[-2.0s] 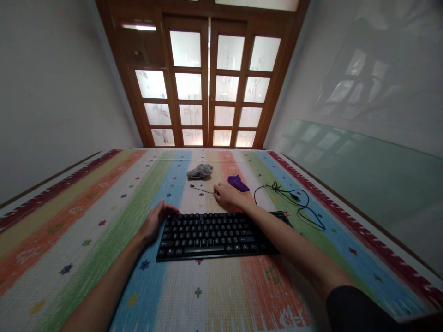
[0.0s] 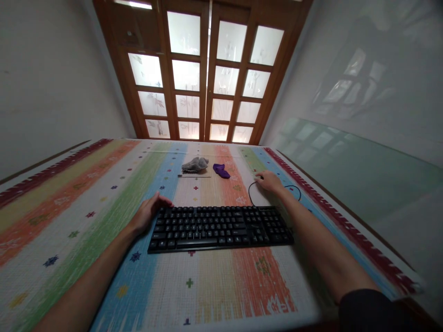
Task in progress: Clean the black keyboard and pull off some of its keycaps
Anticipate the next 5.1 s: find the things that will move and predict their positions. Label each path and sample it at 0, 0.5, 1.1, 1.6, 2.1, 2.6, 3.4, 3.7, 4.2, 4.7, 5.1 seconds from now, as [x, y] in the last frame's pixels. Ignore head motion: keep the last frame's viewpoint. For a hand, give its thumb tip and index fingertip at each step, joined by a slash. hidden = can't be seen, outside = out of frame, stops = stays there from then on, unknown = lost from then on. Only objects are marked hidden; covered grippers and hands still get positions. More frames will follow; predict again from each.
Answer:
black keyboard cable: [285, 188] [318, 202] [315, 212] stops
wire keycap puller: hidden hidden [302, 208] [242, 203] [204, 211] [180, 200] [171, 194] [172, 192] [167, 192] [170, 195] [155, 199]
left hand: [162, 192]/[171, 205] [163, 192]/[171, 205] [163, 193]/[170, 206] [162, 192]/[171, 205] [162, 193]/[171, 206] [161, 193]/[170, 205] [160, 192]/[166, 204] [160, 192]/[166, 203] [160, 192]/[167, 203] [161, 193]/[164, 205] [158, 194]/[161, 204]
right hand: [257, 179]/[255, 177] [284, 193]/[284, 195] [295, 208]/[291, 203] [243, 207]/[232, 202] [210, 223]/[198, 212] [173, 199]/[173, 206] [163, 199]/[165, 205] [164, 197]/[165, 205] [160, 197]/[162, 204] [161, 202]/[165, 209] [147, 206]/[153, 209]

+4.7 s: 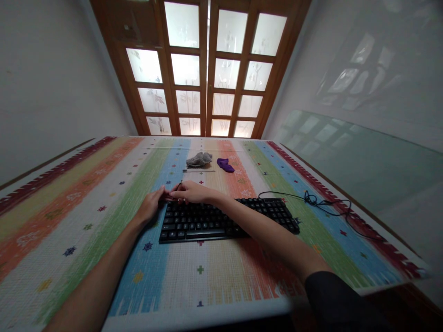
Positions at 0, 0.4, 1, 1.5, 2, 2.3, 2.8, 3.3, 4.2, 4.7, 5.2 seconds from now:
wire keycap puller: [177, 188] [163, 192] [169, 184] [175, 182] [182, 182] [182, 182] [183, 182] [187, 180] [192, 180] [192, 186] [188, 185]
black keycap: hidden hidden hidden hidden [178, 198] [178, 198] [178, 198] [180, 195] [180, 185] [178, 180] [178, 179]
left hand: [169, 187]/[172, 199] [165, 188]/[168, 197] [164, 184]/[171, 195] [170, 190]/[171, 193] [177, 201]/[176, 192] [179, 202]/[177, 196] [178, 195]/[178, 190] [179, 199]/[179, 192] [182, 188]/[180, 185] [178, 183]/[178, 181] [177, 182]/[179, 179]
right hand: [169, 195]/[173, 202] [156, 200]/[161, 203] [163, 185]/[169, 194] [170, 180]/[172, 191] [176, 181]/[179, 192] [176, 182]/[179, 192] [177, 183]/[177, 190] [180, 180]/[181, 190] [187, 181]/[185, 187] [185, 188]/[184, 193] [182, 189]/[181, 191]

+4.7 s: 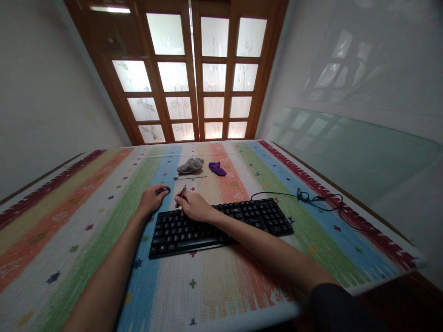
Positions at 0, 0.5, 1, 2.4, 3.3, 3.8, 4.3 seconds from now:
wire keycap puller: [181, 195] [177, 194] [177, 194] [177, 196] [181, 201] [165, 200] [171, 194]
left hand: [169, 192]/[169, 190] [169, 192]/[170, 188] [169, 191]/[170, 187] [160, 183]/[163, 194] [162, 197]/[167, 212] stops
right hand: [174, 198]/[174, 203] [172, 199]/[171, 201] [171, 199]/[171, 200] [171, 202]/[170, 204] [175, 207]/[173, 209] [161, 207]/[164, 209] [164, 197]/[169, 203]

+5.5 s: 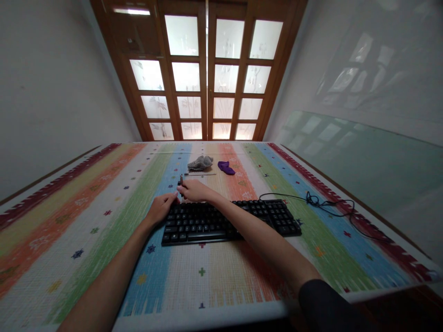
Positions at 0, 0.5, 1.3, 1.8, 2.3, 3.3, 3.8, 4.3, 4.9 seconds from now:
wire keycap puller: [182, 187] [184, 186] [187, 185] [191, 187] [192, 185] [198, 177] [207, 180] [200, 187] [195, 192]
black keycap: hidden hidden [185, 203] [187, 204] [185, 201] [182, 181] [187, 182] stops
left hand: [178, 193]/[178, 206] [179, 194]/[178, 205] [185, 209]/[186, 192] [188, 211]/[187, 204] [187, 206]/[184, 202] [185, 183]/[183, 181] [187, 184]/[188, 183] [188, 185]/[188, 183] [180, 190]/[180, 186]
right hand: [176, 188]/[180, 194] [179, 186]/[182, 196] [181, 185]/[185, 196] [185, 188]/[188, 197] [187, 184]/[188, 194] [197, 171]/[195, 178] [203, 178]/[203, 185] [194, 190]/[195, 194] [190, 198]/[189, 199]

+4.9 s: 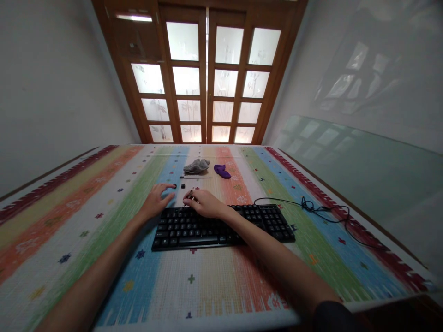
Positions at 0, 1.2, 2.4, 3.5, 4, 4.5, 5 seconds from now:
wire keycap puller: [189, 196] [181, 192] [186, 189] [198, 191] [208, 187] [211, 189] [209, 193]
black keycap: hidden hidden hidden [194, 209] [196, 201] [188, 184] [187, 184]
left hand: [174, 193]/[175, 189] [174, 202]/[177, 202] [175, 202]/[177, 203] [192, 211]/[192, 208] [193, 201]/[192, 201] [187, 186]/[186, 185] [186, 186]/[187, 185]
right hand: [183, 201]/[183, 202] [177, 196]/[180, 197] [180, 190]/[183, 198] [193, 197]/[190, 199] [204, 188]/[201, 193] [204, 190]/[203, 196] [204, 200]/[202, 203]

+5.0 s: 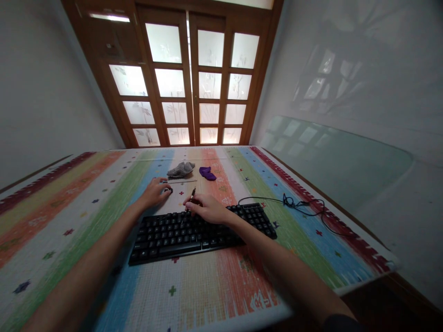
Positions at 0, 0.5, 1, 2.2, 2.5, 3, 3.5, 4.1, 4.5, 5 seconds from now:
wire keycap puller: [191, 197] [190, 198] [187, 196] [169, 202] [165, 203] [168, 199] [169, 198] [169, 196] [171, 194] [170, 192]
left hand: [170, 192]/[171, 191] [169, 195]/[170, 189] [158, 198]/[158, 200] [155, 211]/[161, 221] [154, 211]/[159, 222] [154, 212]/[161, 221] [155, 211]/[161, 221] [159, 214]/[159, 224] [160, 215]/[160, 223] [165, 218]/[166, 211]
right hand: [185, 205]/[184, 209] [184, 205]/[182, 209] [181, 204]/[180, 201] [165, 211]/[165, 208] [161, 211]/[164, 209] [166, 205]/[166, 205] [165, 202]/[165, 201] [164, 201]/[164, 201] [168, 199]/[167, 197] [167, 198]/[167, 194]

